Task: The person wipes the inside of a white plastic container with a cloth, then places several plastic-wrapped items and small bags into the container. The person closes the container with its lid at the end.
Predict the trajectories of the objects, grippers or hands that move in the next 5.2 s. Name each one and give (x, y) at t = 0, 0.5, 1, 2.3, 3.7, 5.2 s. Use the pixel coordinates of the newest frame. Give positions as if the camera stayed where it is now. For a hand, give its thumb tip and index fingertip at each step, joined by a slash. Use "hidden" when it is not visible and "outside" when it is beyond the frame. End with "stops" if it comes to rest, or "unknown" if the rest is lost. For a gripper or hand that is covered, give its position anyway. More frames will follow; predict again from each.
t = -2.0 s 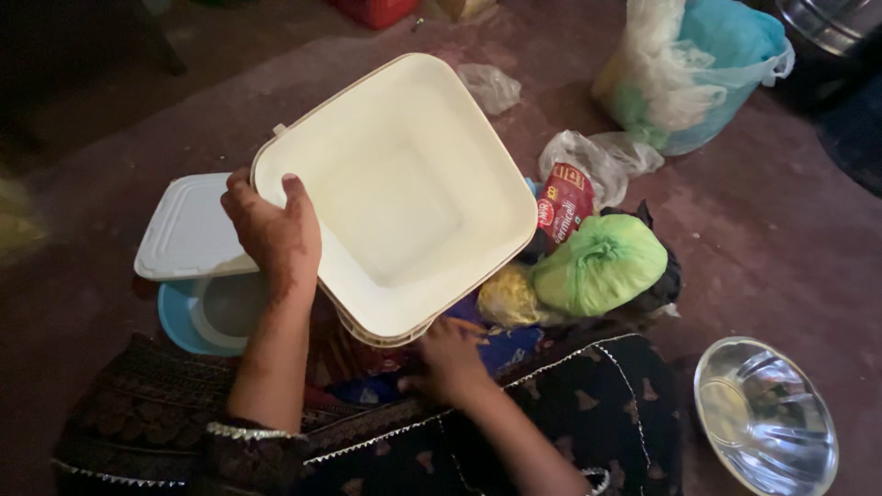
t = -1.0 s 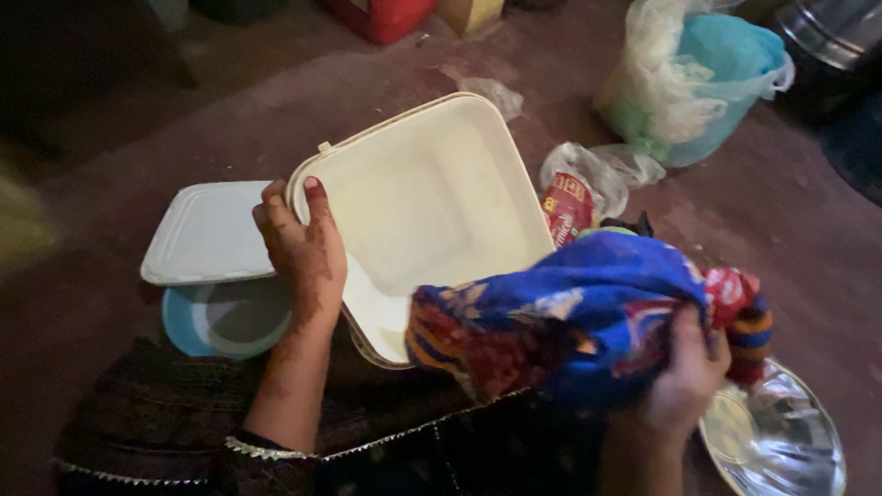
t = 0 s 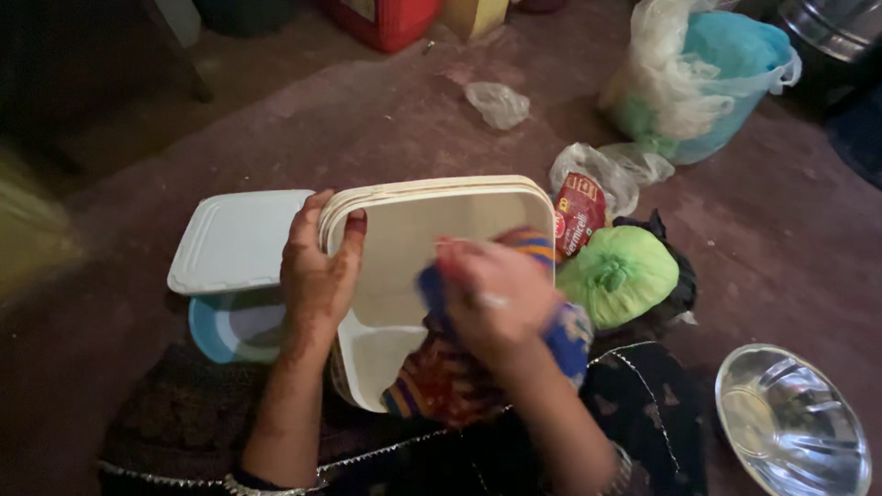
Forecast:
white square plastic container: (420, 276) (424, 268) (433, 258) (427, 260) (421, 259) (396, 241)
blue and red patterned cloth: (482, 344) (466, 356) (455, 356) (454, 340) (453, 366) (534, 358)
left hand: (363, 211)/(332, 192) (341, 218)/(328, 194) (340, 225)/(349, 207) (334, 220)/(339, 207) (337, 217)/(343, 212) (272, 207)/(290, 204)
right hand: (457, 260)/(465, 256) (424, 279)/(430, 261) (368, 301)/(362, 286) (376, 244)/(374, 238) (422, 339)/(406, 328) (654, 288)/(680, 273)

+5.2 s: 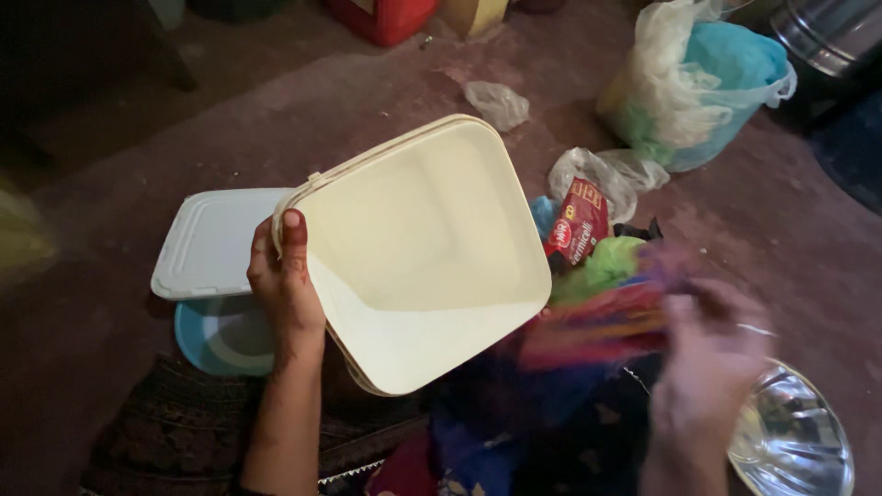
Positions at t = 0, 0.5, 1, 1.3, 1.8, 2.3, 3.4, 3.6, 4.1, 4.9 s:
white square plastic container: (413, 252) (415, 255) (426, 268) (440, 276) (399, 257) (421, 276) (429, 261) (432, 269) (438, 281) (429, 283)
blue and red patterned cloth: (551, 372) (484, 405) (450, 407) (405, 419) (478, 341) (479, 368) (524, 339) (517, 343) (492, 370) (483, 351)
left hand: (287, 216)/(299, 210) (294, 223)/(300, 210) (326, 237)/(324, 220) (353, 239)/(336, 223) (299, 226)/(312, 218) (324, 227)/(328, 223) (323, 224)/(324, 213) (335, 230)/(333, 218) (334, 238)/(330, 222) (317, 242)/(322, 220)
right hand: (674, 304)/(700, 289) (585, 311)/(587, 295) (439, 368)/(449, 314) (405, 413)/(381, 378) (525, 248)/(543, 240) (405, 245)/(399, 226) (435, 274)/(426, 238) (437, 306)/(437, 281) (367, 345)/(370, 341) (318, 259)/(313, 242)

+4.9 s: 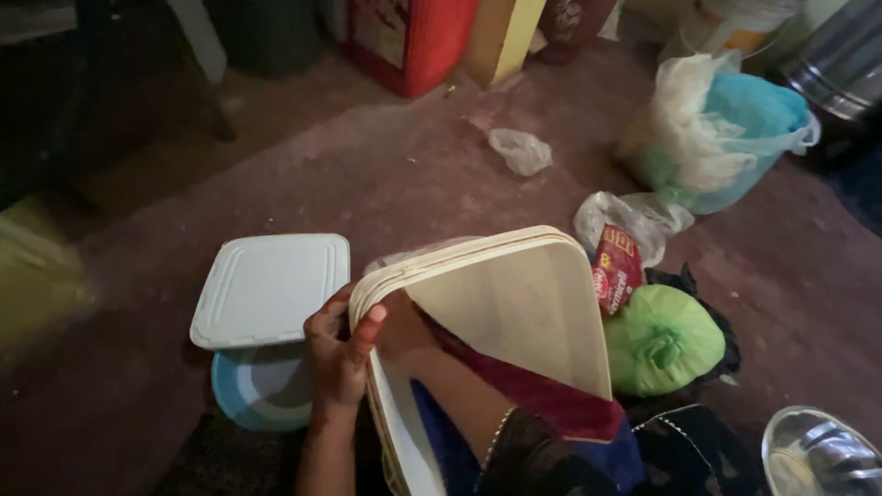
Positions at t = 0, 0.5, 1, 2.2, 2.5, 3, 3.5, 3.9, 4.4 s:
white square plastic container: (485, 351) (491, 367) (503, 381) (492, 385) (484, 378) (494, 378) (486, 334) (474, 323) (477, 329)
blue and red patterned cloth: (531, 413) (535, 437) (533, 440) (527, 466) (496, 485) (527, 463) (523, 460) (531, 450) (528, 452)
left hand: (377, 312)/(378, 285) (391, 327)/(393, 300) (401, 339)/(400, 301) (391, 339)/(393, 306) (378, 323)/(384, 294) (388, 338)/(389, 305) (365, 304)/(360, 281) (358, 309)/(342, 275) (397, 329)/(349, 275)
right hand: (364, 316)/(358, 299) (398, 378)/(388, 341) (412, 392)/(412, 376) (405, 434)/(398, 382) (406, 409)/(387, 390) (397, 441)/(393, 414) (409, 444)/(396, 334) (412, 489)/(387, 405) (417, 457)/(408, 435)

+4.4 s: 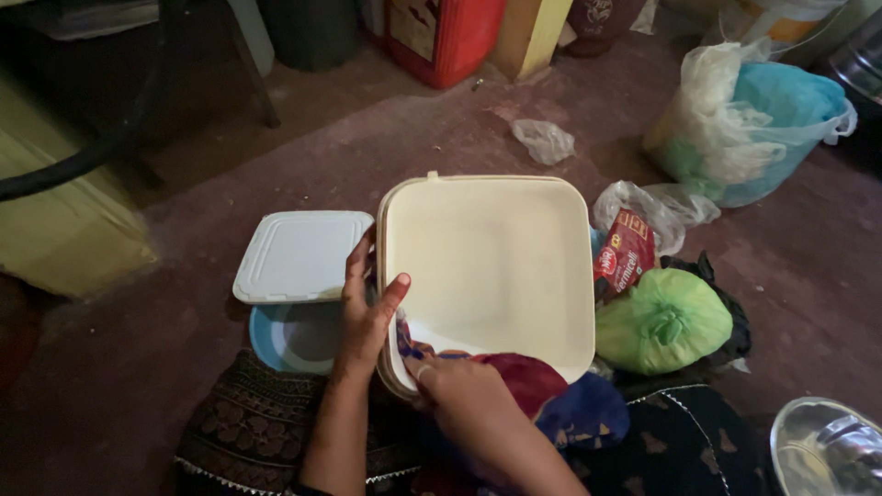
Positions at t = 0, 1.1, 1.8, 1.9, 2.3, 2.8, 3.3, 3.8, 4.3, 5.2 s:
white square plastic container: (482, 285) (483, 294) (517, 306) (526, 315) (520, 300) (508, 301) (510, 309) (527, 309) (537, 314) (485, 278)
blue and red patterned cloth: (524, 400) (548, 324) (574, 361) (570, 382) (541, 365) (540, 378) (540, 396) (561, 379) (550, 408) (569, 389)
left hand: (409, 278)/(371, 232) (406, 303)/(388, 245) (435, 326)/(424, 252) (444, 331)/(435, 254) (435, 320)/(416, 259) (427, 320)/(413, 249) (433, 320)/(413, 257) (461, 320)/(432, 254) (462, 324)/(439, 262) (418, 281)/(385, 238)
right hand: (422, 395)/(415, 377) (470, 248)/(468, 235) (508, 302)/(513, 272) (500, 325)/(503, 297) (444, 283)/(430, 267) (453, 310)/(445, 267) (455, 335)/(442, 323) (526, 295)/(532, 271) (493, 340)/(495, 333) (468, 410)/(447, 366)

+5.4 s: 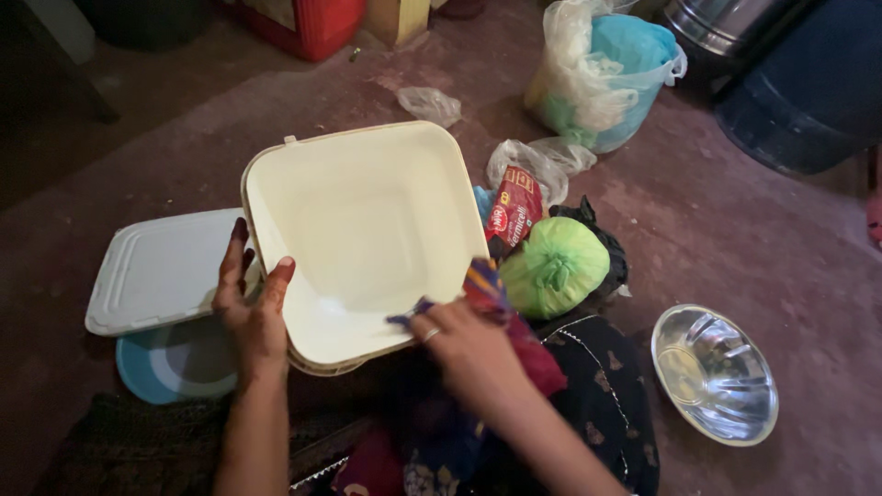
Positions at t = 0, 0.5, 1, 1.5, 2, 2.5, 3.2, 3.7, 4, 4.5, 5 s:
white square plastic container: (367, 245) (326, 207) (296, 201) (304, 194) (306, 188) (309, 187) (304, 194) (332, 210) stops
blue and red patterned cloth: (469, 372) (478, 349) (432, 363) (419, 359) (377, 392) (377, 397) (377, 397) (377, 397) (377, 397) (377, 397) (432, 385)
yellow plastic-wrapped Dalda packet: hidden (473, 275) (473, 275) (473, 275) (473, 275) (461, 289) (472, 298) (543, 295) (564, 317) (428, 351) (340, 363)
left hand: (294, 262)/(241, 226) (266, 260)/(213, 233) (232, 266)/(219, 253) (254, 246)/(196, 243) (255, 236)/(201, 220) (262, 236)/(203, 220) (256, 246)/(192, 233) (263, 238)/(218, 211) (268, 282)/(200, 274) (395, 350)/(394, 329) (373, 346)/(355, 320)
right hand: (439, 349)/(414, 322) (573, 255)/(568, 236) (316, 373)/(328, 316) (441, 335)/(450, 312) (365, 390)/(348, 363) (466, 328)/(462, 281) (459, 316)/(469, 292) (530, 281)/(503, 272) (526, 289)/(491, 280) (465, 300)/(430, 296) (481, 303)/(479, 317)

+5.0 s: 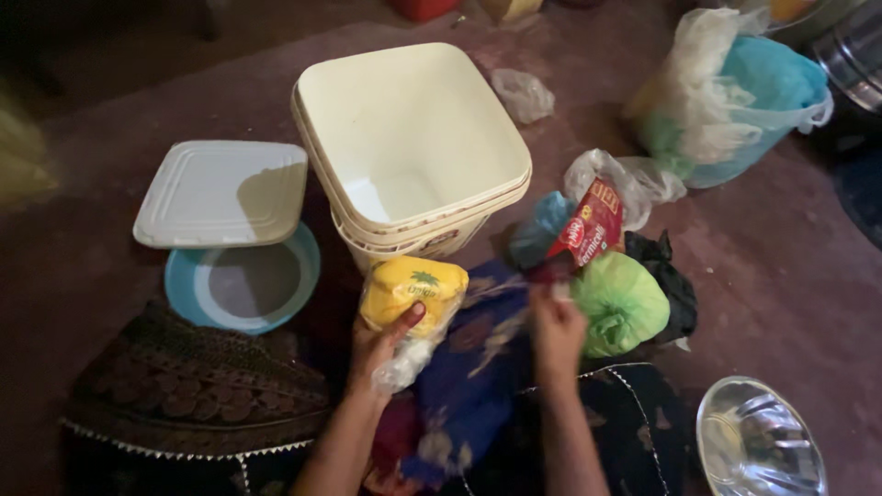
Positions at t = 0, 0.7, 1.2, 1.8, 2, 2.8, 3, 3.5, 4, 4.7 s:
white square plastic container: (409, 154) (409, 154) (409, 154) (409, 154) (409, 154) (468, 211) (481, 225) (449, 227) (459, 231) (466, 246)
blue and red patterned cloth: (469, 365) (471, 388) (479, 390) (434, 410) (431, 392) stops
yellow plastic-wrapped Dalda packet: (411, 306) (449, 344) (449, 338) (447, 329) (505, 323) (577, 276) (489, 251) (397, 242) (395, 256) (406, 248)
left hand: (421, 309)/(407, 279) (445, 342)/(447, 318) (434, 318)/(437, 305) (397, 307)/(409, 296) (364, 288)/(369, 272) (404, 299)/(369, 258) (403, 312)/(366, 258) (359, 293)/(347, 251) (371, 301)/(356, 256) (368, 298)/(359, 264)
right hand: (537, 297)/(530, 310) (482, 324)/(467, 305) (530, 298)/(542, 306) (479, 312)/(463, 300) (538, 304)/(510, 286) (607, 293)/(581, 250) (497, 257)/(518, 216) (401, 226)/(401, 206) (412, 284)/(421, 254) (401, 283)/(407, 265)

